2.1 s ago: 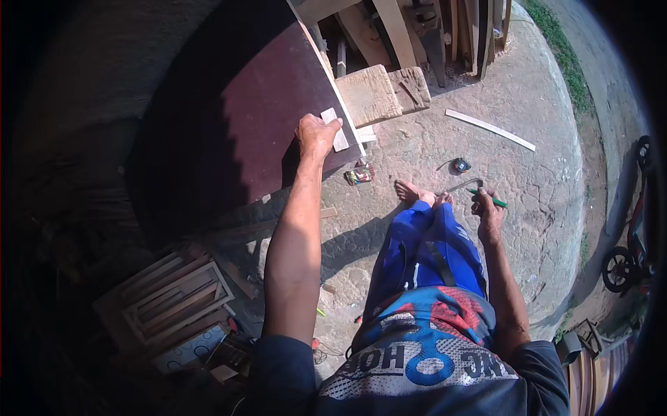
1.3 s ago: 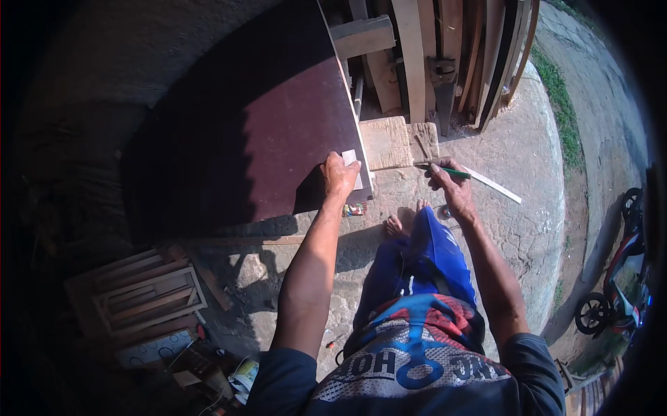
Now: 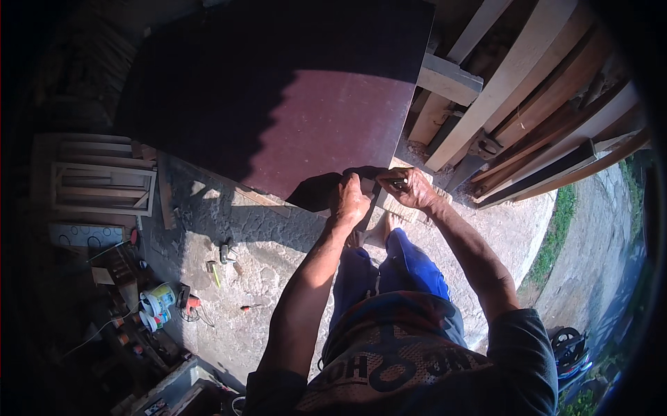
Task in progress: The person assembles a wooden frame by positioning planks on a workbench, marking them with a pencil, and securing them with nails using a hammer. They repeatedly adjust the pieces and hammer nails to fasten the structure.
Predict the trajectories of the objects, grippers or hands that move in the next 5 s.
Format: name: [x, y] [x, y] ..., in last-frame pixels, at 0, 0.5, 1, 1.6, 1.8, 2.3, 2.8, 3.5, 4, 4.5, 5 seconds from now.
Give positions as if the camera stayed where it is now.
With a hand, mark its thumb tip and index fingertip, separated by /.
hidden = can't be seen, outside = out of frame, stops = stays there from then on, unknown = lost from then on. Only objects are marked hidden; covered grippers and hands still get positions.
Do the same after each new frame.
small wooden block: [367, 187] [354, 199] [301, 285] [277, 313] [276, 314] [203, 271] [156, 226] [105, 141] [120, 113] stops
green pencil: [395, 182] [448, 183] [368, 273] [278, 195] [263, 181] [238, 129] [174, 120] [155, 107] [152, 104] [157, 104] [159, 103]
left hand: [363, 197]/[356, 178] [353, 202]/[340, 195] [300, 278]/[300, 288] [274, 306]/[280, 313] [269, 308]/[276, 313] [202, 269]/[206, 271] [154, 221]/[158, 223] [106, 139]/[106, 140] [120, 113]/[119, 112] stops
right hand: [383, 186]/[380, 179] [432, 178]/[425, 167] [366, 278]/[357, 273] [288, 213]/[284, 201] [262, 188]/[258, 176] [236, 144]/[235, 130] [172, 132]/[174, 120] [154, 116]/[156, 108] [152, 111]/[156, 104] [157, 109]/[163, 103] [160, 107]/[165, 101]

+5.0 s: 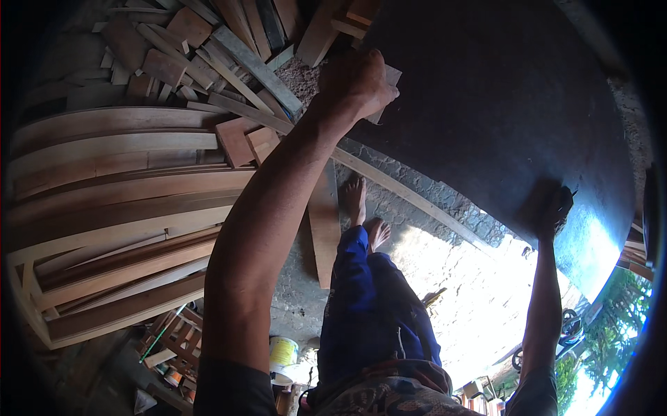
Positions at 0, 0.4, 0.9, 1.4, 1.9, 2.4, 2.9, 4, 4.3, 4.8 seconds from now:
small wooden block: [387, 90] [386, 92] [386, 91] [385, 92] [383, 92] [382, 96] [383, 98] [387, 159] [353, 241] [359, 215]
green pencil: [571, 197] [571, 196] [573, 194] [572, 193] [573, 195] [472, 91] [432, 74] [433, 88] [426, 88] hidden
left hand: [392, 92]/[369, 71] [389, 92]/[369, 70] [388, 93]/[368, 70] [386, 92]/[366, 70] [388, 91]/[369, 69] [388, 97]/[370, 74] [389, 101]/[370, 78] [396, 160]/[373, 146] [362, 237]/[344, 224] [359, 205]/[349, 188]
right hand: [558, 193]/[565, 188] [558, 194]/[565, 189] [558, 194]/[565, 188] [557, 192]/[564, 187] [559, 193]/[569, 189] [458, 81]/[446, 77] [409, 72]/[407, 74] [420, 79]/[414, 78] [406, 81]/[406, 81] [399, 180]/[399, 170]

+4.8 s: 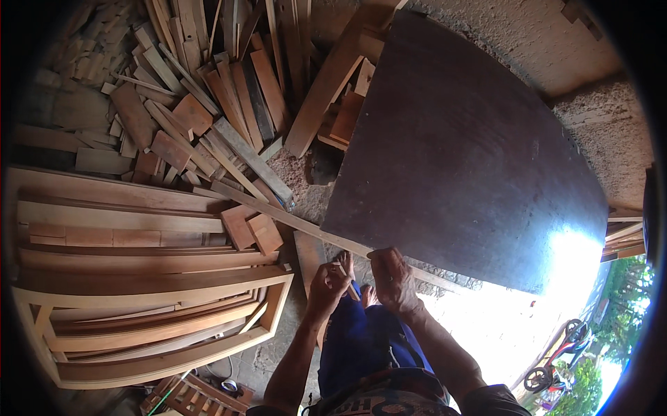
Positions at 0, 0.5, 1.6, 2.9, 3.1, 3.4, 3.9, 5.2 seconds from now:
small wooden block: [349, 286] [379, 288] [489, 262] [409, 316] [411, 325] [413, 334] [418, 339] [436, 334]
left hand: [349, 279]/[340, 267] [376, 272]/[369, 265] [382, 220]/[378, 220] [347, 294]/[346, 296] [388, 293]/[384, 295] [422, 284]/[417, 282] [428, 282]/[421, 281] [434, 304]/[429, 304]
right hand: [373, 262]/[373, 255] [394, 301]/[395, 300] [492, 269]/[488, 264] [430, 336]/[427, 335] [437, 351]/[432, 347] [437, 361]/[432, 357] [445, 359]/[439, 357] [415, 377]/[413, 373]

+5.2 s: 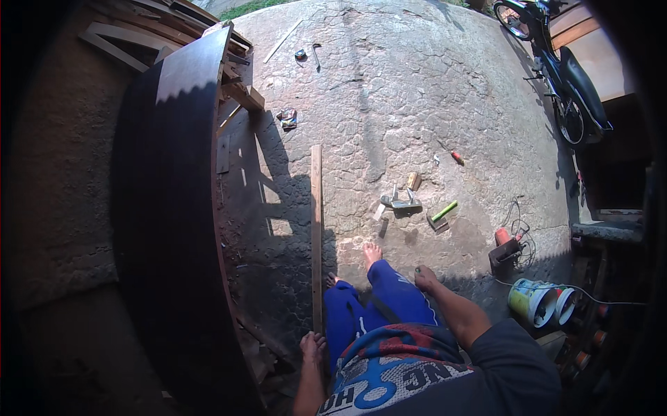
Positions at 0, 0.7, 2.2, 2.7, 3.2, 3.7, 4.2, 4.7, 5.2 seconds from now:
long wooden plank: [317, 239] [323, 223] [313, 200] [332, 177] [261, 113] [109, 172] [119, 291] [259, 304] [258, 235]
hammer with lime-green handle: [443, 213] [443, 213] [413, 224] [358, 235] [302, 263] [327, 263] [325, 274] [336, 241] [240, 182]
left hand: [310, 331]/[314, 331] [321, 293]/[310, 293] [308, 271]/[322, 275] [319, 280]/[318, 286] [269, 278]/[244, 282] [132, 258]/[129, 266] [72, 322]/[86, 322] [168, 414]/[170, 402] [229, 393]/[229, 384]
right hand: [416, 276]/[416, 269] [392, 299]/[386, 291] [404, 229]/[403, 222] [353, 224]/[354, 227] [288, 251]/[284, 245] [307, 248]/[308, 250] [295, 261]/[297, 258] [314, 215]/[318, 198] [228, 159]/[237, 137]

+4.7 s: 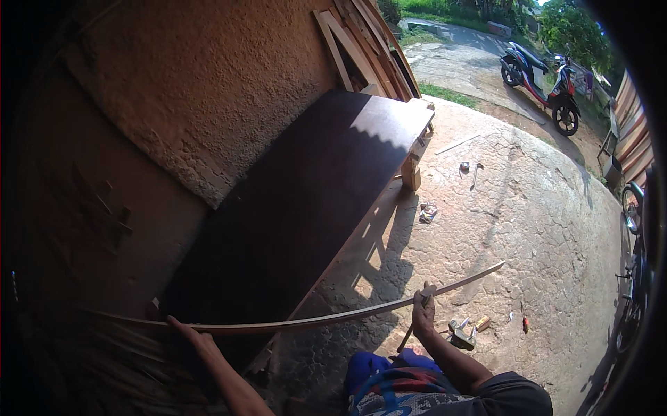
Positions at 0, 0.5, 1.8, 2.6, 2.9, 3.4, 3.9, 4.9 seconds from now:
long wooden plank: [307, 323] [347, 278] [287, 298] [320, 273] [355, 220] [361, 191] [365, 191] [378, 184]
hammer with lime-green handle: [416, 320] [397, 239] [386, 175] [387, 188] [406, 202] [427, 167] stops
left hand: [167, 319]/[176, 315] [216, 354]/[223, 350] [262, 305]/[269, 305] [279, 279]/[287, 283] [326, 207]/[323, 210] [381, 146]/[368, 137] [388, 144]/[380, 134] [395, 138]/[387, 130]
right hand: [413, 294]/[422, 285] [388, 214]/[402, 204] [363, 175]/[362, 174] [364, 177]/[367, 174] [386, 176]/[390, 179] [419, 142]/[423, 146] stops

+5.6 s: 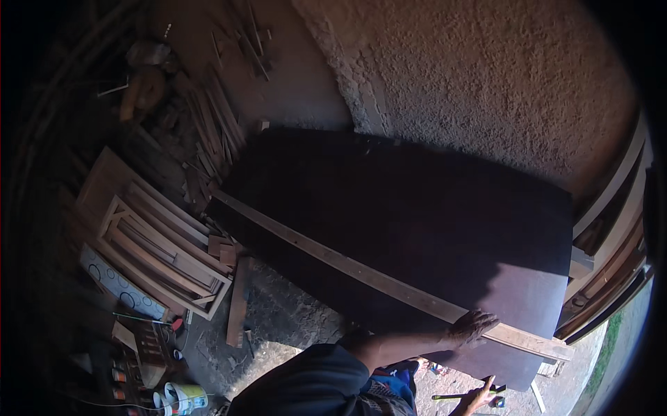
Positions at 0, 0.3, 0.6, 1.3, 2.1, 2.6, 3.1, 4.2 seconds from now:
long wooden plank: [391, 286] [351, 264] [318, 247] [318, 247] [318, 247] [440, 290] [444, 272] [449, 292]
hammer with lime-green handle: [467, 395] [459, 384] [449, 370] [420, 331] [412, 381] outside outside outside
left hand: [479, 343]/[492, 319] [389, 296]/[386, 279] [329, 272]/[319, 260] [316, 276]/[307, 265] [435, 312]/[443, 297] [501, 340]/[514, 320] [505, 330]/[516, 313] [502, 338]/[514, 322]
right hand: [491, 375]/[491, 381] [481, 344]/[488, 346] [445, 320]/[453, 319] [419, 313]/[425, 309] [410, 374]/[413, 371] [419, 412]/[422, 409] [408, 415]/[409, 411] outside

